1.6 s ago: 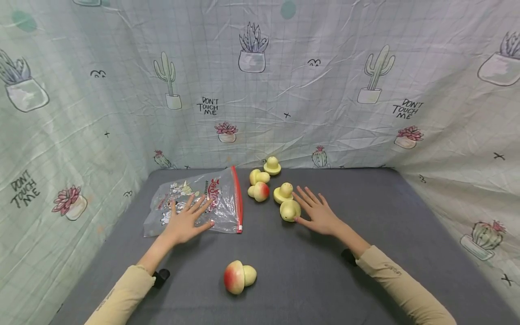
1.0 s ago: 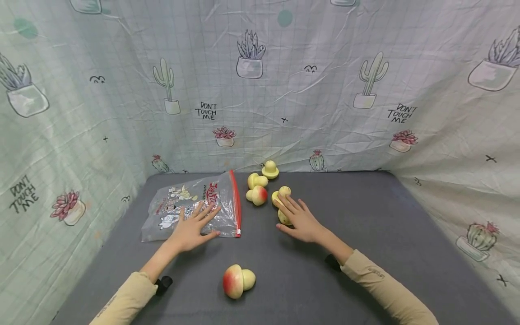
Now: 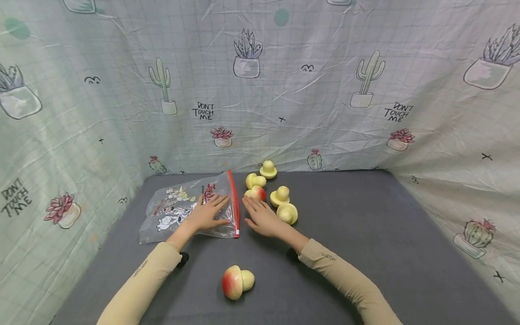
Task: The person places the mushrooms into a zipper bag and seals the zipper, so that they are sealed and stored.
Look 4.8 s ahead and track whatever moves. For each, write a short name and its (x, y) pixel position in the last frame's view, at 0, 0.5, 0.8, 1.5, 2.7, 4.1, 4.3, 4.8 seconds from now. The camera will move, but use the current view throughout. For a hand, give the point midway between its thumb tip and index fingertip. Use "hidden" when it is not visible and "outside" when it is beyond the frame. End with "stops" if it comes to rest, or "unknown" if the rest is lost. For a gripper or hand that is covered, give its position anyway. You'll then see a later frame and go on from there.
left hand: (228, 211) (229, 214) (229, 216) (229, 218) (231, 221) (222, 228) stops
right hand: (242, 210) (238, 209) (236, 214) (236, 219) stops

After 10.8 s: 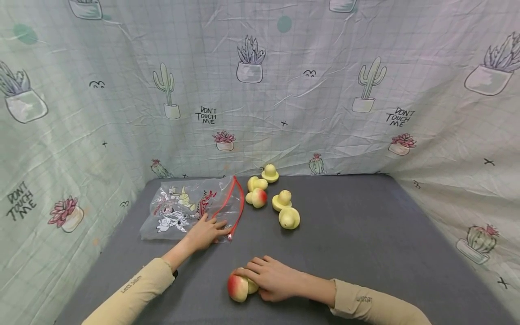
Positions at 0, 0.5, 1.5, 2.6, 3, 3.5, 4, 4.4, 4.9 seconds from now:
yellow toy mushroom with red-tipped cap: (242, 286) (242, 289) (257, 269) (256, 222) (251, 216) (247, 212) (244, 207) (241, 205) (240, 203)
right hand: (243, 285) (240, 290) (256, 269) (255, 222) (251, 216) (248, 212) (245, 207) (242, 204) (241, 202)

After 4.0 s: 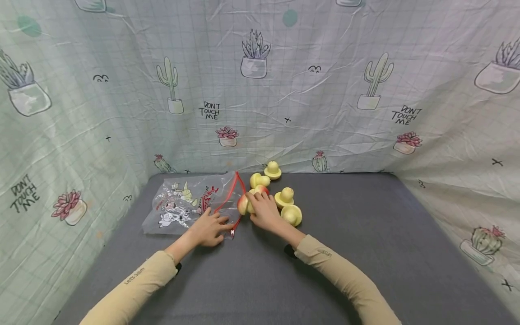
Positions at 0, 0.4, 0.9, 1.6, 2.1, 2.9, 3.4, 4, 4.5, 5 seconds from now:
yellow toy mushroom with red-tipped cap: (246, 204) (244, 201) (242, 199) (240, 200) (238, 199) (236, 199) (234, 199) (229, 197) stops
right hand: (248, 203) (244, 200) (243, 199) (240, 198) (240, 198) (241, 204) (237, 208) (234, 208) stops

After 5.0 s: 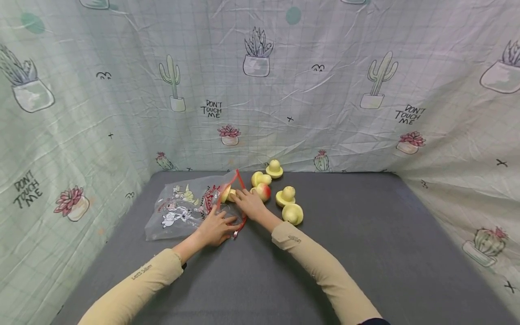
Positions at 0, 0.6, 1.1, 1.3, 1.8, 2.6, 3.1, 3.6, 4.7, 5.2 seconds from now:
yellow toy mushroom with red-tipped cap: (228, 194) (228, 194) (227, 194) (227, 193) (226, 193) (221, 191) (218, 191) stops
right hand: (234, 205) (237, 207) (236, 205) (235, 205) (234, 204) (230, 202) (227, 202) (228, 202) (251, 205) (264, 214)

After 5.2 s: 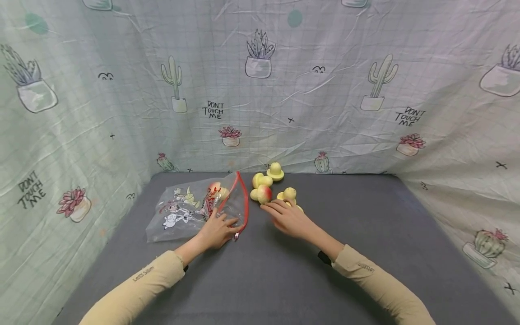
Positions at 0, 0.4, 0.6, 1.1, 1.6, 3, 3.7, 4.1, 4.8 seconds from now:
yellow toy mushroom: (299, 210) (299, 210) (299, 210) (299, 210) (290, 216) (297, 215) (299, 214) (299, 214) (291, 211)
right hand: (266, 214) (274, 217) (278, 219) (281, 221) (285, 223) (298, 218) (303, 216) (303, 217) (294, 212)

